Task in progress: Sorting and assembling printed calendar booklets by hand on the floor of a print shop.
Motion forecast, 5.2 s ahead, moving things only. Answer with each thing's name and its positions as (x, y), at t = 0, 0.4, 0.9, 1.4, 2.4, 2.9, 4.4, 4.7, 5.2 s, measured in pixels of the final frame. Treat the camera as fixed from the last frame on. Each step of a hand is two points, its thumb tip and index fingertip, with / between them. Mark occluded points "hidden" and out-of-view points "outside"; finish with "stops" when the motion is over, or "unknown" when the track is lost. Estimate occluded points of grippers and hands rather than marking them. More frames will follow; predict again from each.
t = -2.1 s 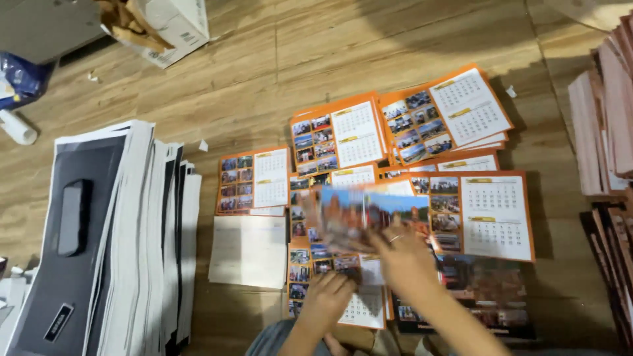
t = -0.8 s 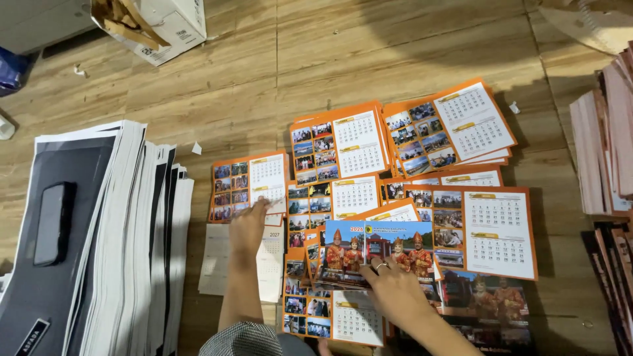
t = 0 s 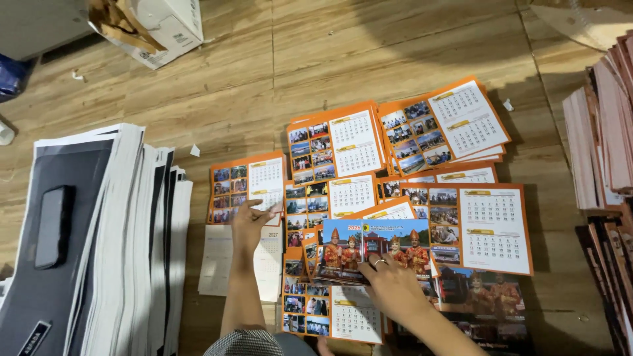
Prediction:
calendar booklet with blue photo cover: (376, 252) (372, 225) (356, 284) (369, 292) (372, 295) (372, 295) (398, 294) (372, 297) (387, 309)
orange calendar page: (247, 189) (217, 193) hidden hidden hidden hidden hidden hidden hidden
left hand: (273, 211)/(264, 205) (238, 225)/(233, 222) (348, 352)/(353, 328) (320, 333)/(318, 337) (255, 304)/(253, 290) (251, 300)/(253, 284) (296, 308)/(289, 298) (308, 304)/(295, 292) (335, 340)/(327, 323)
right hand: (374, 282)/(361, 267) (384, 259)/(370, 248) (366, 309)/(356, 296) (362, 355)/(358, 317) (391, 340)/(364, 316) (390, 342)/(364, 319) (437, 289)/(447, 278) (416, 311)/(426, 295) (423, 323)/(452, 291)

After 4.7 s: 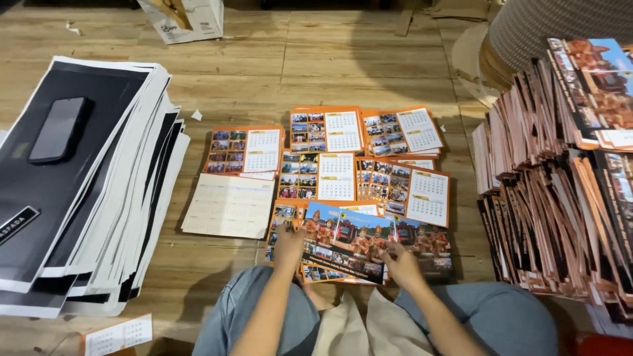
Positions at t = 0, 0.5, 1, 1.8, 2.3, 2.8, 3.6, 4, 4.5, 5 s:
calendar booklet with blue photo cover: (346, 242) (364, 237) (359, 236) (535, 195) outside (628, 210) stops
calendar booklet with blue photo cover: (420, 249) (420, 249) (420, 249) (420, 249) (420, 249) (420, 249) (406, 241) (411, 234) (469, 127) (458, 166)
left hand: (304, 228)/(288, 227) (332, 241)/(325, 232) (324, 234)/(310, 207) (313, 233)/(311, 217) (324, 250)/(323, 245) (326, 266)/(316, 237) (327, 260)/(317, 238) (326, 256)/(317, 237) (352, 239)/(350, 216) (384, 210)/(386, 198)
right hand: (379, 252)/(384, 246) (390, 242)/(409, 225) (390, 244)/(403, 224) (573, 249)/outside outside (409, 282)/(398, 243) (406, 261)/(405, 255) (399, 261)/(408, 256) (461, 187)/(470, 165) (428, 199)/(423, 196)

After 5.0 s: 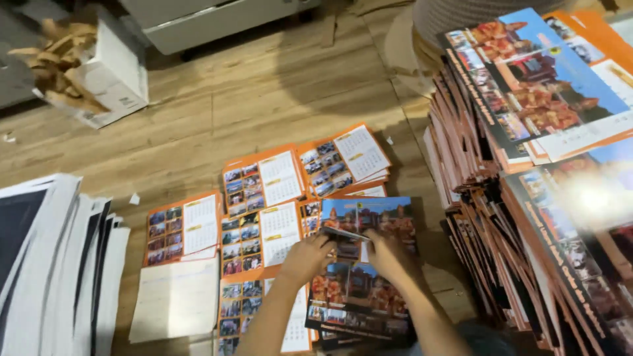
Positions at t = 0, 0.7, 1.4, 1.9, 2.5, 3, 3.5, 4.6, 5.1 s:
calendar booklet with blue photo cover: (366, 225) (377, 219) (404, 193) (334, 247) (328, 257) (341, 254) (329, 214) (332, 273) (327, 206)
orange calendar page: (343, 161) (343, 161) (329, 161) hidden hidden hidden hidden hidden hidden
orange calendar page: (262, 316) (262, 316) (262, 316) (262, 316) (267, 311) (266, 307) (309, 288) hidden hidden
orange calendar page: (261, 238) (261, 238) (261, 238) (261, 238) (261, 238) (261, 238) (261, 238) (260, 232) (288, 256)
left hand: (334, 261)/(333, 245) (319, 191)/(316, 191) (286, 192)/(288, 188) (294, 276)/(295, 271) (260, 351)/(266, 314) (242, 341)/(260, 318) (290, 323)/(303, 307) (250, 266)/(257, 247) (301, 280)/(304, 281)
right hand: (369, 246)/(364, 242) (366, 241)/(372, 235) (393, 215)/(403, 223) (329, 296)/(324, 269) (334, 281)/(323, 267) (354, 267)/(339, 256) (352, 251)/(332, 230) (336, 298)/(326, 289) (358, 257)/(338, 227)

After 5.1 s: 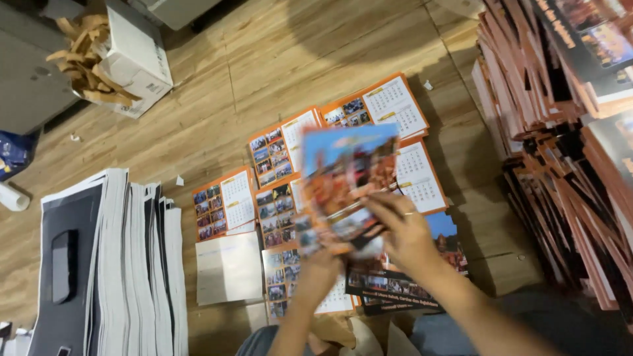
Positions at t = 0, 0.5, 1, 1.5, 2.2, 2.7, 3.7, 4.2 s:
calendar booklet with blue photo cover: (351, 183) (357, 226) (354, 225) (356, 224) (341, 249) (343, 242) (319, 214) (333, 271)
orange calendar page: (285, 148) (285, 148) (285, 148) (289, 150) (307, 277) hidden hidden hidden
orange calendar page: (224, 205) (224, 205) (224, 205) (224, 205) (224, 205) (223, 206) (329, 273) hidden
left hand: (337, 255)/(341, 256) (327, 258)/(323, 257) (298, 172)/(286, 152) (286, 176)/(291, 159) (333, 283)/(335, 281) (249, 221)/(238, 213) (346, 299)/(342, 296) (311, 310)/(305, 308)
right hand: (392, 235)/(365, 206) (365, 262)/(352, 244) (354, 261)/(351, 246) (355, 260)/(351, 245) (344, 274)/(338, 262) (357, 279)/(336, 259) (358, 253)/(344, 237) (329, 311)/(330, 286)

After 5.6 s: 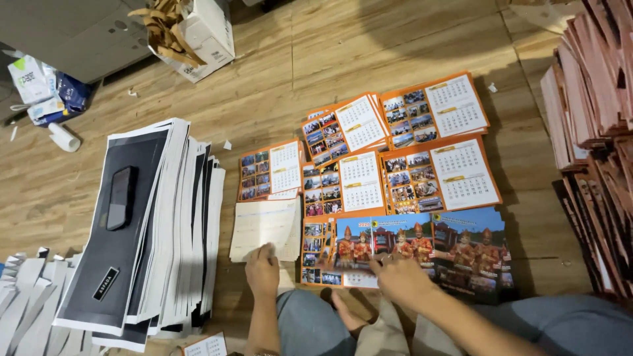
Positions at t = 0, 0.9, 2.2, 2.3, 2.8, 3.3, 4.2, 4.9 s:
calendar booklet with blue photo cover: (384, 242) (374, 256) (387, 248) (384, 263) (393, 249) outside outside outside
calendar booklet with blue photo cover: (463, 252) (463, 252) (463, 252) (463, 252) (463, 252) (463, 252) (463, 252) (440, 251)
left hand: (271, 257)/(268, 245) (316, 284)/(311, 271) (328, 272)/(323, 258) (331, 276)/(323, 255) (341, 269)/(337, 252) (321, 262)/(316, 245) (345, 276)/(332, 250) (341, 271)/(333, 253)
right hand: (382, 280)/(370, 258) (382, 313)/(360, 285) (425, 266)/(433, 254) (420, 274)/(432, 240) (432, 263)/(431, 251) outside (438, 290)/(432, 251) (434, 290)/(424, 274)

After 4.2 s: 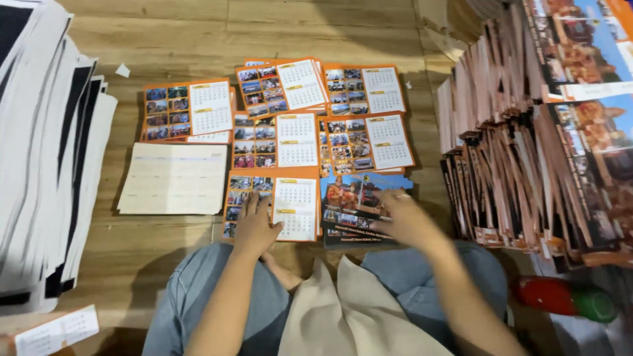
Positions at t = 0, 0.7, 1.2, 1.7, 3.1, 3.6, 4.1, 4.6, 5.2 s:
calendar booklet with blue photo cover: (364, 208) (357, 205) (393, 114) (415, 83) (409, 117) (408, 114) (408, 113) (479, 76) (360, 149)
orange calendar page: (364, 90) (364, 90) (364, 90) (364, 90) (364, 90) (364, 90) (364, 90) (342, 17) hidden
left hand: (282, 223)/(269, 198) (277, 219)/(267, 203) (333, 193)/(331, 174) (343, 175)/(347, 158) (346, 173)/(353, 165) (361, 125)/(363, 113) (344, 113)/(348, 92) (328, 64)/(328, 62) (305, 182)/(308, 179)
right hand: (375, 227)/(373, 194) (372, 227)/(362, 216) (415, 141)/(412, 131) (411, 126)/(401, 111) (400, 151)/(394, 154) (384, 157)/(376, 151) (390, 159)/(378, 154) (433, 119)/(438, 115) (333, 187)/(329, 181)

